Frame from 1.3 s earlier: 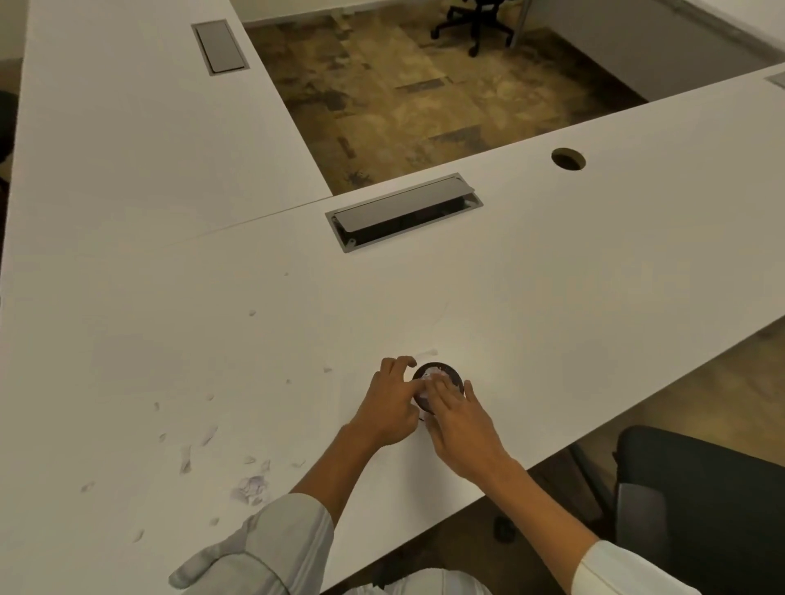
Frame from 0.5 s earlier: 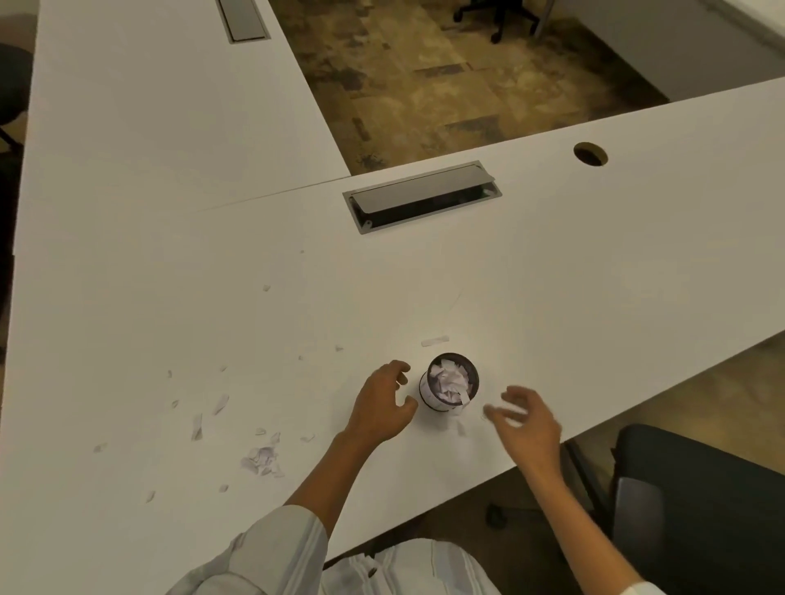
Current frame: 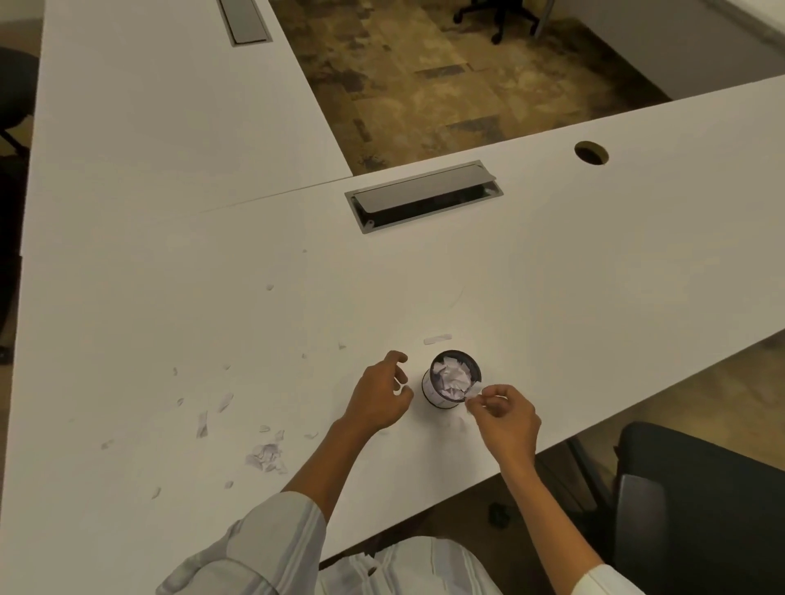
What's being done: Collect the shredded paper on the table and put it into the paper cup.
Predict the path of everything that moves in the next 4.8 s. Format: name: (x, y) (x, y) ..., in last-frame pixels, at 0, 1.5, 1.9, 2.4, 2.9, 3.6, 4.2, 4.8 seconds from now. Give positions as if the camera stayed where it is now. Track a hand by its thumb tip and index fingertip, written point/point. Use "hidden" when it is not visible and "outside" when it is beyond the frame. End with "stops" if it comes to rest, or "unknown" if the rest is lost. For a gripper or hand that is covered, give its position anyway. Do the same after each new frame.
white paper strip: (438, 339) (438, 339) (438, 339) (438, 339) (438, 339) (441, 331) (434, 343) (426, 358)
white paper strip: hidden (395, 372) (395, 372) (395, 372) (395, 372) (395, 372) (381, 371) (415, 362)
left hand: (409, 388)/(408, 361) (238, 488)/(220, 457) (221, 508)/(190, 480) (210, 524)/(167, 495) (229, 485)/(194, 455) (220, 481)/(183, 455) (203, 495)/(165, 474) (210, 487)/(177, 465)
right hand: (468, 400)/(481, 397) (394, 435)/(386, 430) (455, 364)/(456, 359) (478, 409)/(490, 400) (495, 389)/(502, 386) (424, 331)/(444, 324) (380, 379)/(380, 371) (409, 362)/(407, 358)

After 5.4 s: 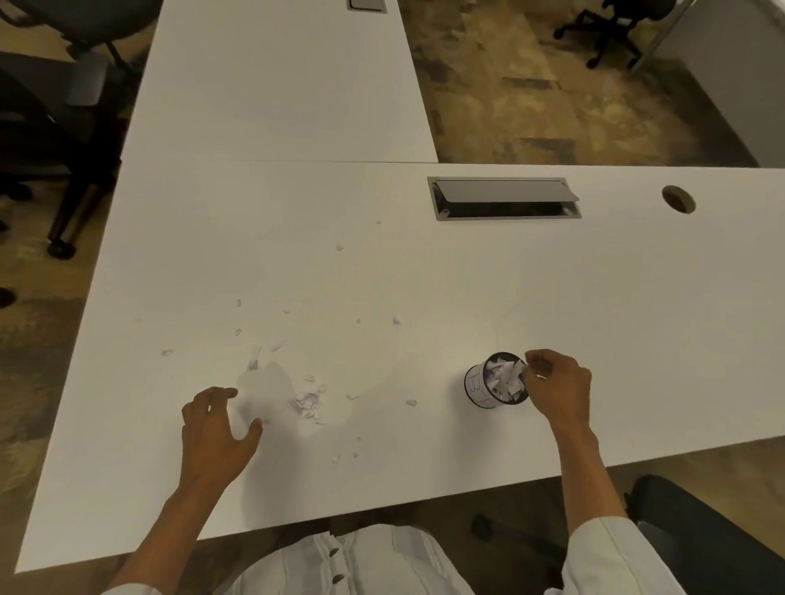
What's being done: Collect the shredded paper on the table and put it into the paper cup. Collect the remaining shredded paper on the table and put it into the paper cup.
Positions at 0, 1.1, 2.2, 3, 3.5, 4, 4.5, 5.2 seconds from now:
clump of shredded white paper: (308, 404) (301, 403) (330, 408) (514, 373) hidden hidden hidden hidden
small white paper shreds: (265, 352) (265, 352) (265, 352) (265, 352) (265, 352) (257, 351) (249, 349) (259, 354)
left hand: (261, 424)/(235, 397) (268, 450)/(239, 412) (279, 454)/(286, 442) (508, 364)/(510, 346) (424, 368)/(413, 336) (262, 373)/(193, 332) (270, 357)/(224, 312) (245, 311)/(198, 296)
right hand: (529, 370)/(528, 359) (304, 422)/(306, 392) (333, 406)/(324, 399) (530, 376)/(520, 361) (478, 374)/(481, 355) (370, 331)/(405, 310) (305, 322)/(329, 294) (300, 265)/(321, 243)

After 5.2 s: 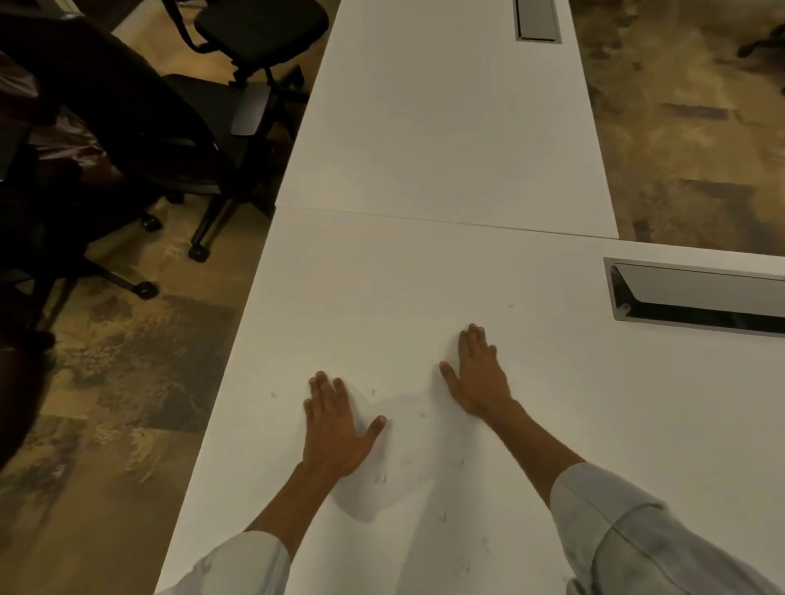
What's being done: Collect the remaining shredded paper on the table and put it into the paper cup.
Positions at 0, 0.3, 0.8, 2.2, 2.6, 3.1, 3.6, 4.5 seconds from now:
small white paper shreds: (386, 460) (389, 462) (394, 464) hidden (444, 550) (450, 534) (450, 534) (439, 521)
left hand: (384, 416)/(332, 378) (421, 451)/(392, 402) (337, 419)/(284, 389) (450, 549)/(418, 479) (462, 587)/(439, 517) outside/(403, 520) outside/(401, 527) (400, 566)/(437, 515)
right hand: (445, 360)/(470, 332) (407, 419)/(412, 386) (480, 368)/(503, 340) (457, 496)/(460, 442) outside/(460, 537) outside/(549, 559) outside/(505, 555) (441, 592)/(452, 529)

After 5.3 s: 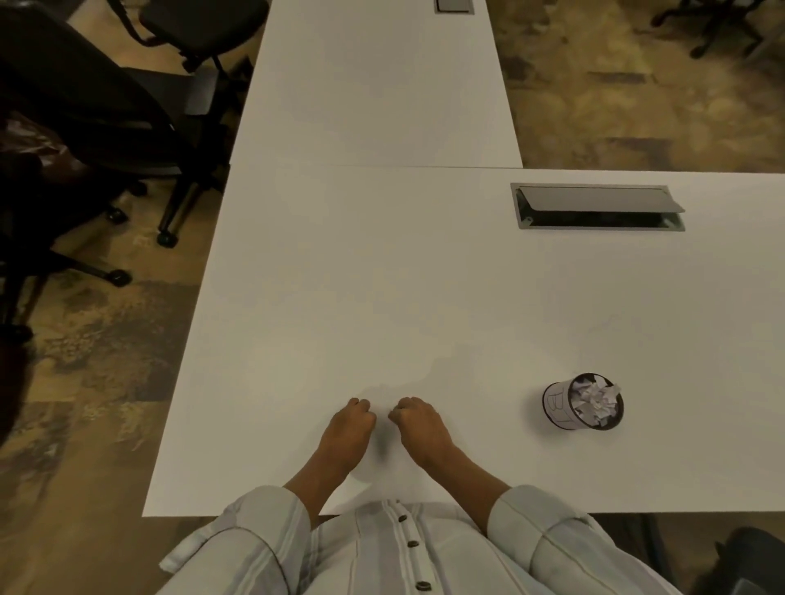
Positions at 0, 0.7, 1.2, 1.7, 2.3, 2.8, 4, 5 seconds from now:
small white paper shreds: (386, 413) (533, 379) (596, 388) (595, 395) (595, 395) (595, 395) (602, 399) (594, 396)
left hand: (357, 451)/(362, 444) (524, 372)/(531, 369) (602, 389)/(597, 389) (579, 377)/(576, 362) (370, 439)/(361, 406) (362, 433)/(363, 427) (593, 384)/(599, 378) (538, 390)/(537, 367)
right hand: (400, 427)/(394, 424) (557, 377)/(557, 370) (624, 396)/(617, 386) (631, 391)/(633, 386) (443, 443)/(441, 423) (408, 471)/(405, 457) (628, 403)/(634, 393) (565, 420)/(579, 395)

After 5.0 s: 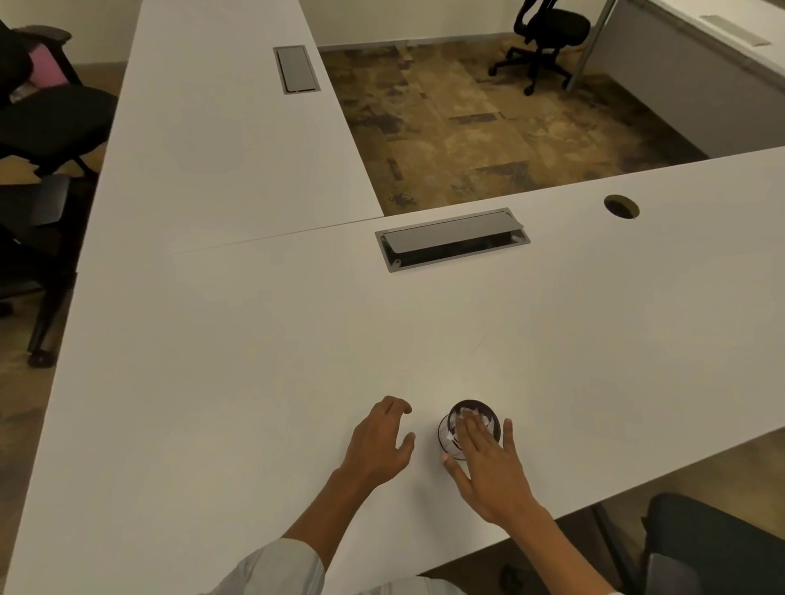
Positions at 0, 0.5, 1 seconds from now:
left hand: (414, 433)/(410, 409) (382, 431)/(379, 405) (450, 495)/(472, 422)
right hand: (446, 455)/(459, 423) (448, 467)/(467, 427) (477, 452)/(489, 422)

